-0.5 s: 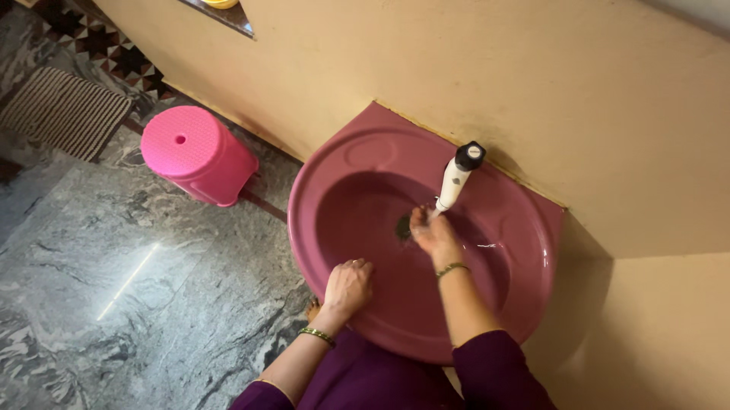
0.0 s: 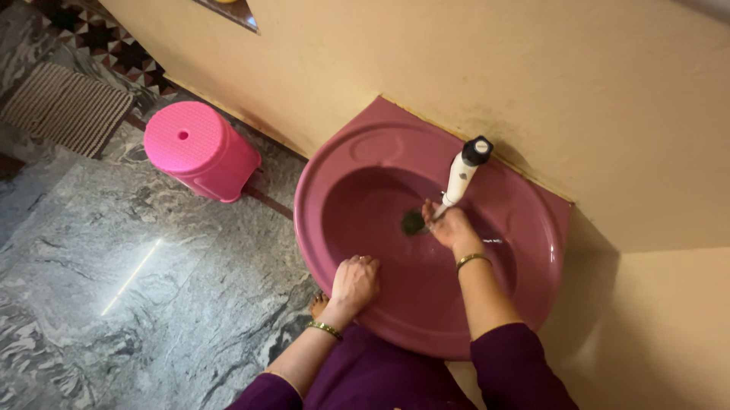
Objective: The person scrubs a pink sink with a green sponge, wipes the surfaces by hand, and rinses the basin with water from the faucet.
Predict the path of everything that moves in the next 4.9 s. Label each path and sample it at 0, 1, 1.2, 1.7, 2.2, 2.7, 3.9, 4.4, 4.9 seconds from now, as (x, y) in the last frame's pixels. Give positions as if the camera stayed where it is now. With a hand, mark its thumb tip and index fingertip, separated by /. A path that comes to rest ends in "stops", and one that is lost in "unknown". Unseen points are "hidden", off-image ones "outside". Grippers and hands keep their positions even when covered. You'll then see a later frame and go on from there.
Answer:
green sponge: (412, 222) (412, 222) (412, 222) (412, 222) (412, 222) hidden (419, 261) (430, 255) (447, 244)
left hand: (374, 273)/(376, 270) (375, 275)/(375, 275) (373, 279)/(375, 277) (376, 273)/(376, 273) (419, 225)/(413, 228) (457, 199)/(448, 189) (366, 264)/(372, 253) (364, 264)/(375, 252) (364, 276)/(370, 264)
right hand: (431, 204)/(425, 204) (476, 249)/(531, 230) (466, 218)/(498, 175) (442, 206)/(435, 210) (458, 196)/(455, 189) (468, 161)/(481, 141) (416, 260)/(420, 259) (446, 219)/(445, 224) (453, 240)/(442, 232)

